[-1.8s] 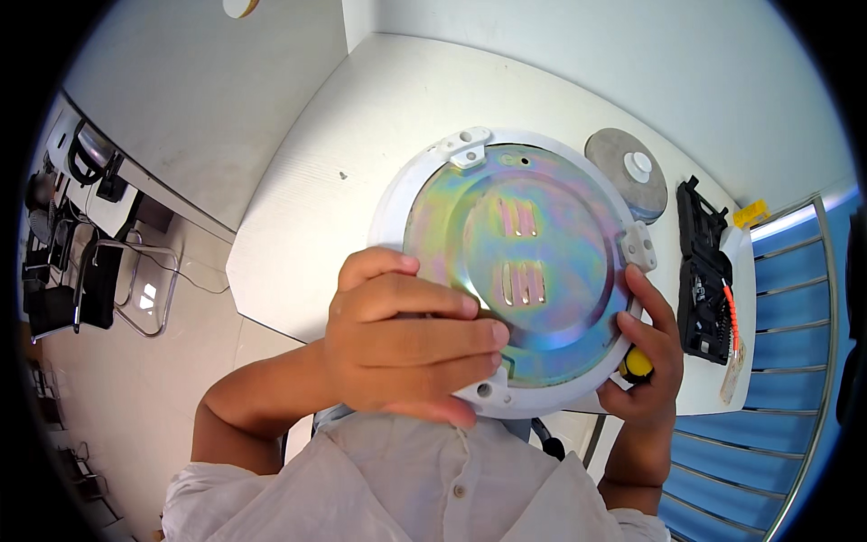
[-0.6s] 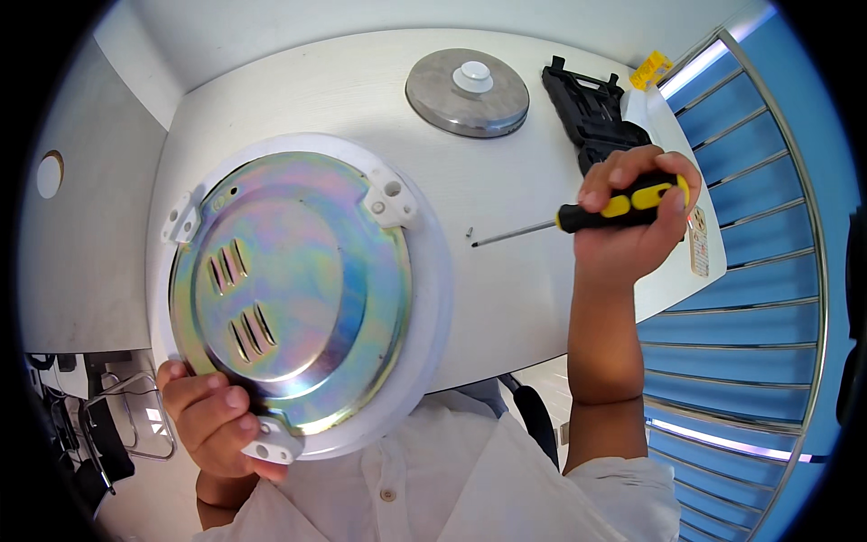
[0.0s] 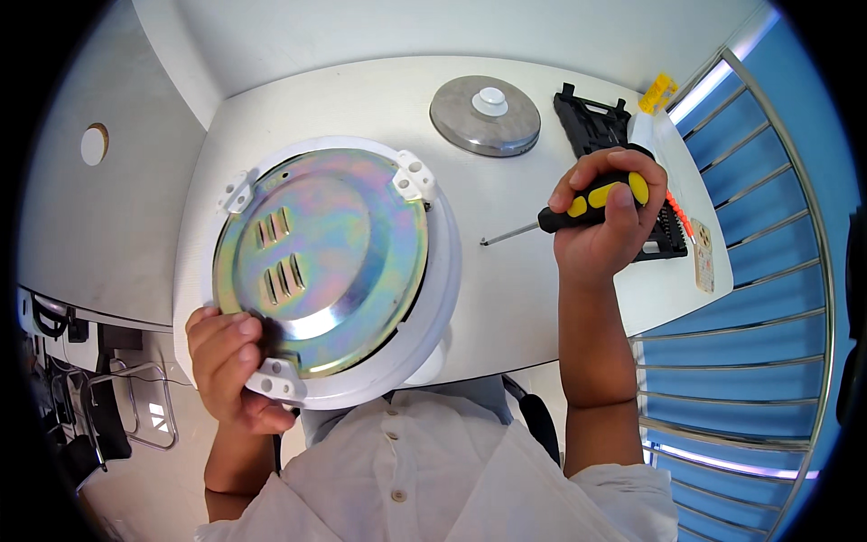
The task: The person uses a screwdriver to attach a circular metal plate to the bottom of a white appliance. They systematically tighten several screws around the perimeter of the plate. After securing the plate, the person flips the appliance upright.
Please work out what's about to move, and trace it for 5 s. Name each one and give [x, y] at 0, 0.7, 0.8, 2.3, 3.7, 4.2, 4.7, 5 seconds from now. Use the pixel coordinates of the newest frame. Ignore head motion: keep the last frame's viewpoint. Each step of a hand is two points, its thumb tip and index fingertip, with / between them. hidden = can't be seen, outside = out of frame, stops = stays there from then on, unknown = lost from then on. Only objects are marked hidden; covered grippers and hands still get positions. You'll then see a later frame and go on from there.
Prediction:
black and yellow screwdriver: [576, 210] [715, 313] [716, 317] [707, 308] hidden hidden [717, 503] [580, 467]
white rice cooker body: [329, 275] [333, 274] [333, 274] [333, 274] [325, 279] [331, 285] [319, 290] [321, 290]
small silver screw: [484, 240] [526, 359] [527, 364] [479, 384] hidden hidden [199, 402] [182, 402]
left hand: [271, 419]/[239, 350] [506, 334]/[523, 368] [509, 337]/[523, 372] [323, 427]/[311, 360] [312, 391]/[314, 400] [333, 403]/[321, 396] [320, 413]/[319, 388] [327, 413]/[323, 389]
right hand: [615, 184]/[615, 154] [818, 290]/[816, 255] [818, 293]/[816, 258] [827, 279]/[816, 221] unknown

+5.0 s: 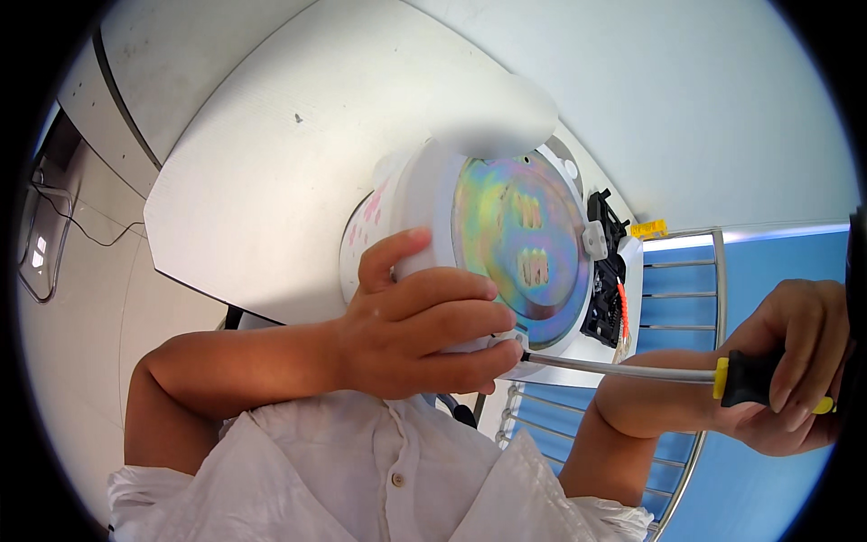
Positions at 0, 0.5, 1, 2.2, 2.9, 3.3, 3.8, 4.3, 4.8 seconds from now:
black and yellow screwdriver: [718, 378] [720, 356] [734, 337] [779, 404] [780, 399] [771, 418] [763, 378] [749, 329] [762, 363]
white rice cooker body: [467, 255] [480, 256] [488, 262] [501, 266] [496, 265] stops
left hand: [501, 377]/[500, 354] [496, 374]/[505, 350] [492, 372]/[497, 327] [476, 348]/[483, 312] [471, 346]/[476, 310] stops

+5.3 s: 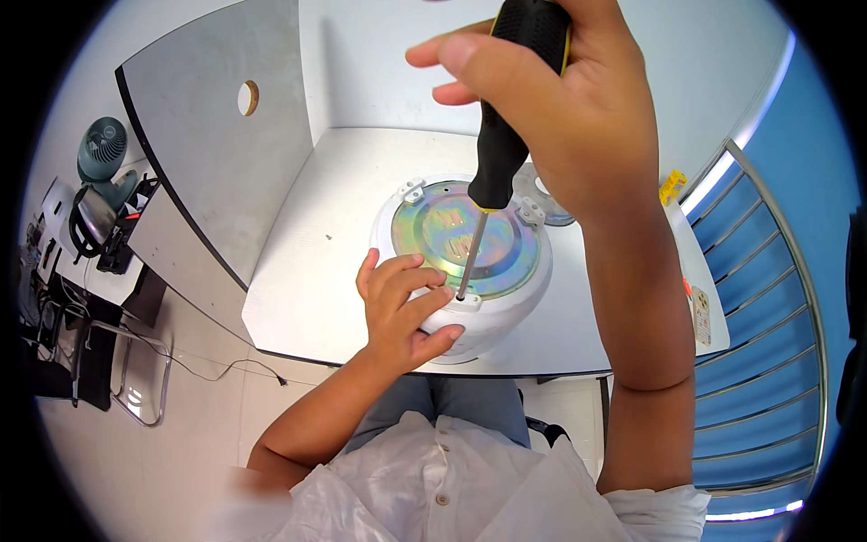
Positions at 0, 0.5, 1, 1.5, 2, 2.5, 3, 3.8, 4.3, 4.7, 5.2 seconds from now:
black and yellow screwdriver: [501, 156] [507, 163] [514, 155] [511, 157] [508, 163] [515, 164] [473, 165] [475, 168] [515, 178] [480, 171] [524, 42]
round iridescent metal plate: [466, 238] [465, 238] [464, 238] [464, 238] [464, 239] [462, 241] [462, 238] [466, 237] [468, 237] [466, 241] [433, 256]
left hand: [464, 327]/[450, 294] [466, 326]/[453, 295] [468, 325]/[456, 293] [466, 324]/[454, 292] [467, 325]/[452, 292] [469, 326]/[456, 293] [471, 327]/[457, 296] [476, 324]/[461, 289] [476, 322]/[460, 288] [465, 329]/[447, 288] [457, 329]/[434, 287]
right hand: [431, 29]/outside [445, 72]/[527, 70] [492, 42]/[545, 61] [516, 93]/[549, 47] [502, 68]/[547, 58] [554, 104]/[558, 53] [554, 44]/[476, 17] outside/[472, 4] [622, 47]/[558, 17] outside [447, 24]/[513, 2]

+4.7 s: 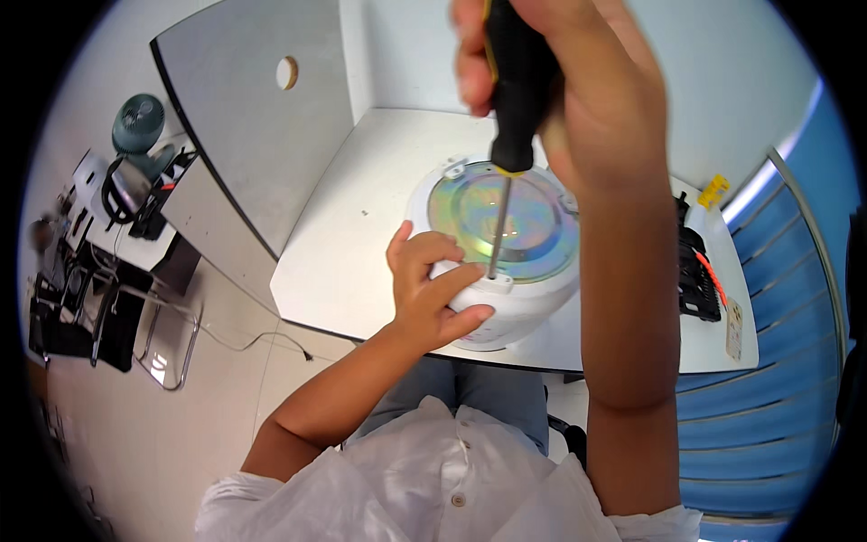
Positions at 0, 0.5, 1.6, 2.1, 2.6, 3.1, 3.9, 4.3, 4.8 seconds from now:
black and yellow screwdriver: [515, 129] [560, 5] [525, 103] [528, 113] [536, 7] [520, 118] [535, 138] [527, 114] [544, 110]
white rice cooker body: [493, 251] [497, 260] [507, 249] [503, 255] [498, 280] [497, 256] [495, 250] [500, 253] [518, 260]
round iridescent metal plate: [503, 221] [472, 234] [511, 217] [496, 221] [460, 239] [495, 224] [499, 220] [505, 220] [535, 236]
left hand: [495, 313]/[480, 269] [487, 312]/[466, 266] [484, 309]/[465, 265] [484, 307]/[463, 263] [480, 308]/[460, 265] [485, 309]/[465, 267] [493, 307]/[475, 271] [486, 309]/[474, 268] [508, 60]/[575, 127]
right hand: outside outside [518, 12]/outside [481, 2]/outside outside outside outside outside [554, 42]/outside

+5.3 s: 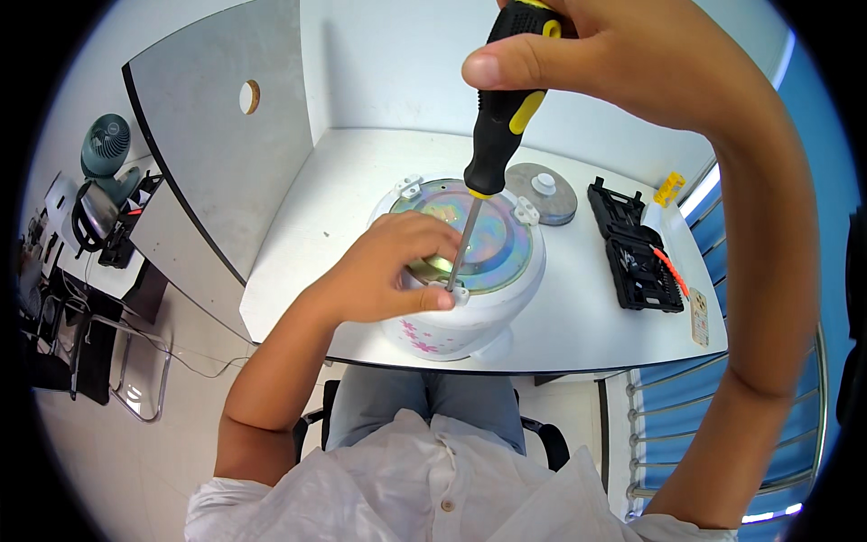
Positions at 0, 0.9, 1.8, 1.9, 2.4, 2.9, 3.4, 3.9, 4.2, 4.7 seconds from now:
black and yellow screwdriver: [493, 146] [484, 154] [464, 161] [469, 158] [461, 151] [501, 154] [496, 154] [492, 155] [467, 153] [497, 152]
left hand: [463, 303]/[460, 265] [455, 310]/[442, 289] [453, 331]/[440, 283] [452, 332]/[440, 283] [452, 333]/[441, 282] [451, 338]/[442, 282] [449, 334]/[444, 283] [448, 331]/[444, 286] [449, 328]/[445, 285] [439, 309]/[443, 287]
right hand: [463, 88]/[583, 78] [456, 73]/[553, 78] [424, 90]/[486, 56] [439, 82]/[509, 56] [398, 68]/[449, 57] [450, 89]/[513, 60] [496, 93]/[542, 70] [494, 96]/[524, 59] [405, 62]/outside [495, 50]/outside

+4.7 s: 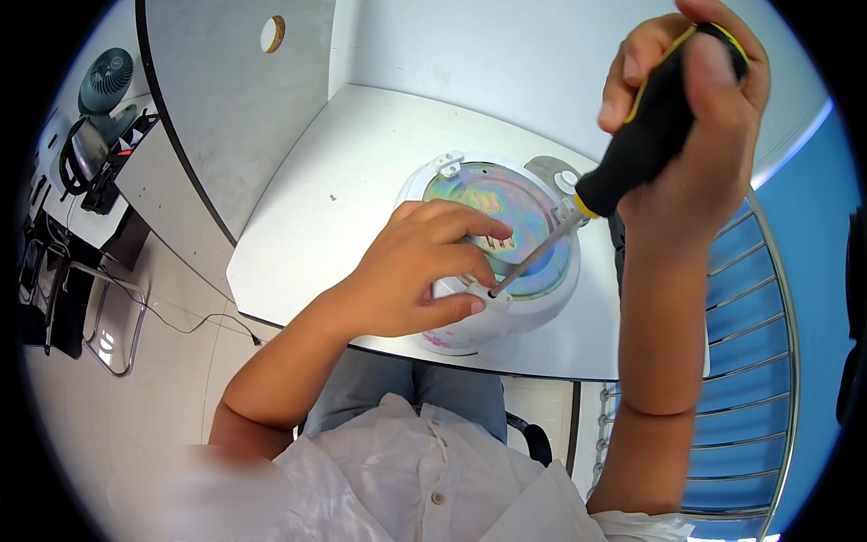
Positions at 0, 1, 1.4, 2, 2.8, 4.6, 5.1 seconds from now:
black and yellow screwdriver: [620, 169] [628, 151] [631, 111] [637, 176] [731, 270] [713, 339] [711, 325]
white rice cooker body: [486, 253] [508, 305] [508, 305] [508, 305] [484, 244] stops
round iridescent metal plate: [496, 228] [528, 272] [528, 272] [528, 272] [493, 234] [505, 237] [503, 232]
left hand: [470, 309]/[479, 286] [585, 178]/[582, 172] [703, 110]/[654, 161] [604, 14]/[688, 189] [483, 324]/[481, 300] [517, 340]/[509, 323] [491, 330]/[495, 296]

